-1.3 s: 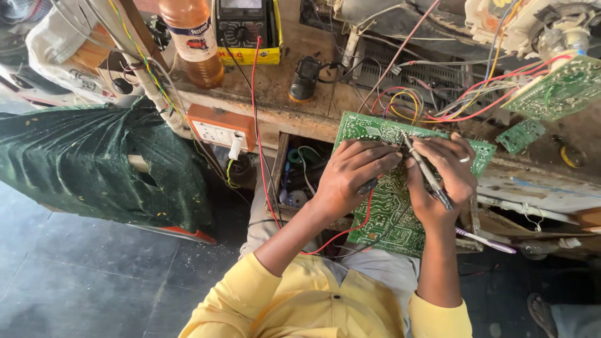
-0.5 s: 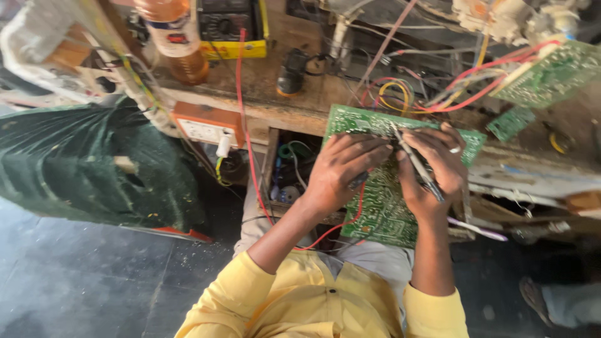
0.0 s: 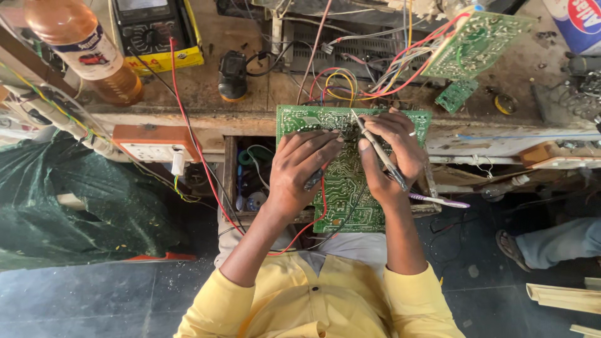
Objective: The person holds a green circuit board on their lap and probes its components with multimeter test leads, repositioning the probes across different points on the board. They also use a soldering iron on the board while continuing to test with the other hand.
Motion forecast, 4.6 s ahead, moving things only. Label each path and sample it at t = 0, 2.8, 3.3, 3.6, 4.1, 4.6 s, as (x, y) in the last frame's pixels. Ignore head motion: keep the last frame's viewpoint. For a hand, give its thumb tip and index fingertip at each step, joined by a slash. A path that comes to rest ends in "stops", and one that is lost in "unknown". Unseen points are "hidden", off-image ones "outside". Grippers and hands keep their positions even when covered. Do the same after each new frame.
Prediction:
red multimeter probe: (316, 177) hidden (266, 107) (252, 90) (187, 131) (282, 134)
grey and black multimeter probe: (380, 151) (405, 146) (389, 142) (385, 141) (389, 134) (416, 148)
large green circuit board: (351, 166) (375, 158) (355, 153) (352, 154) (360, 144) (375, 148)
left hand: (329, 164)/(338, 140) (191, 5)/outside (258, 101)/(257, 73) (244, 99)/(243, 74) (186, 93)/(181, 76) (306, 124)/(324, 117)
right hand: (363, 138)/(368, 124) (387, 135)/(393, 118) (369, 131)/(376, 118) (368, 132)/(375, 117) (373, 125)/(380, 112) (400, 135)/(407, 121)

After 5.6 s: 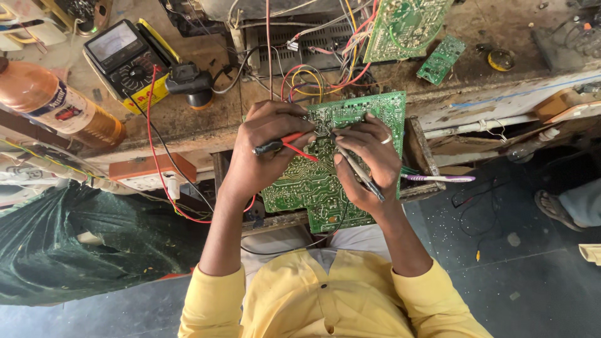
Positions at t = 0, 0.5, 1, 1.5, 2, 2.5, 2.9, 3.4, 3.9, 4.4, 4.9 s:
red multimeter probe: (285, 141) (287, 149) (287, 149) (290, 151) (292, 152) (293, 154) (292, 153) (289, 151) (280, 151) (276, 153) (281, 156)
grey and black multimeter probe: (359, 170) (358, 171) (357, 171) (357, 171) (358, 171) (360, 174) (359, 174) (353, 173) (345, 176) (341, 175) (348, 174)
large green circuit board: (331, 161) (331, 163) (331, 163) (331, 161) (332, 162) (334, 166) (333, 165) (325, 165) (316, 171) stops
left hand: (311, 141)/(308, 125) (312, 144)/(308, 131) (313, 145)/(311, 130) (311, 145)/(312, 130) (311, 146)/(313, 131) (314, 148)/(316, 132) (314, 147)/(313, 132) (308, 148)/(307, 132) (295, 154)/(296, 134) (293, 152)/(294, 134) (298, 156)/(300, 139)
right hand: (338, 154)/(339, 141) (338, 155)/(339, 143) (337, 155)/(337, 143) (337, 155)/(338, 144) (338, 155)/(338, 143) (339, 157)/(341, 146) (338, 158)/(339, 147) (334, 157)/(335, 144) (324, 156)/(325, 146) (323, 157)/(324, 145) (329, 158)/(330, 146)

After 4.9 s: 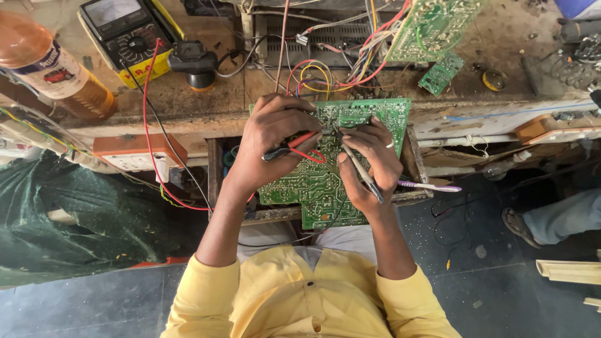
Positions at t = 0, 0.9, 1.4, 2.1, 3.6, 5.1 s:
red multimeter probe: (295, 144) (297, 144) (298, 144) (298, 139) (297, 139) (231, 124)
grey and black multimeter probe: (361, 169) (367, 168) (367, 169) (366, 163) (363, 162) (343, 162)
large green circuit board: (331, 161) (337, 159) (337, 160) (337, 156) (337, 157) (313, 159)
left hand: (312, 146)/(317, 128) (321, 139)/(321, 126) (322, 140)/(322, 126) (322, 136)/(322, 121) (322, 135)/(319, 122) (258, 109)/(256, 106)
right hand: (343, 152)/(346, 139) (349, 150)/(353, 138) (349, 150)/(352, 137) (347, 145)/(351, 133) (346, 145)/(349, 134) (327, 147)/(332, 134)

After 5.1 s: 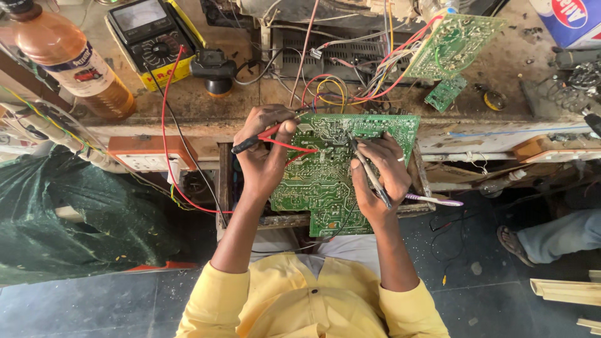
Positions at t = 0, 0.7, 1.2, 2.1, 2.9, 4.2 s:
red multimeter probe: (267, 134) (255, 135) (258, 138) (259, 140) (268, 141) (282, 148)
grey and black multimeter probe: (370, 175) (366, 177) (367, 177) (368, 179) (372, 180) (356, 181)
left hand: (293, 122)/(291, 119) (282, 125)/(283, 125) (285, 128)/(285, 127) (287, 131)/(286, 128) (297, 131)/(294, 127) (310, 142)/(307, 134)
right hand: (354, 160)/(361, 148) (349, 162)/(356, 150) (351, 163)/(358, 151) (351, 164)/(357, 151) (354, 164)/(360, 151) (340, 171)/(342, 158)

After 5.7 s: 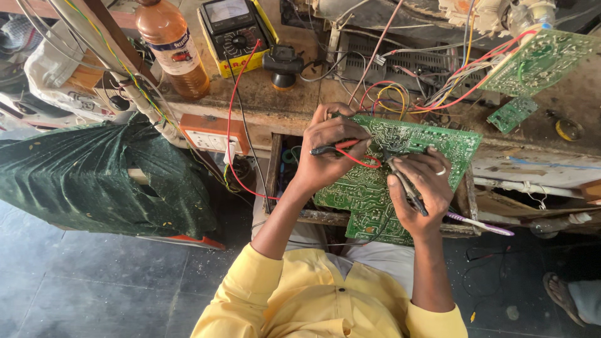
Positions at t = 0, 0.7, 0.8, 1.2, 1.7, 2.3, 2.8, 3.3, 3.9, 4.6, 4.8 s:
red multimeter probe: (342, 146) (340, 146) (340, 144) (337, 144) (332, 142) (328, 140) (323, 139) (332, 139) (334, 136) stops
left hand: (366, 146)/(366, 137) (366, 143)/(363, 136) (366, 141)/(363, 134) (364, 140)/(360, 132) (361, 135)/(357, 129) (359, 131)/(355, 123) (354, 127)/(349, 121) (359, 130)/(356, 126) stops

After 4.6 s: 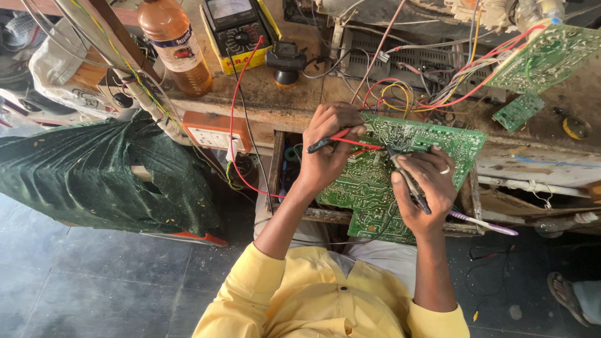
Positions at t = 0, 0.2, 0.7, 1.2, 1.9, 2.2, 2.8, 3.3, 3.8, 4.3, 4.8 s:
red multimeter probe: (336, 136) (337, 136) (337, 136) (336, 136) (337, 140) (336, 138) (334, 137) (336, 135) (335, 134) (323, 132) (300, 144)
left hand: (360, 129)/(356, 126) (361, 129)/(357, 125) (360, 129)/(357, 125) (359, 130)/(357, 125) (360, 133)/(358, 128) (362, 130)/(360, 123) (361, 130)/(360, 122) (362, 128)/(359, 122) (359, 128)/(358, 123) (354, 124)/(352, 117) (321, 132)/(322, 130)

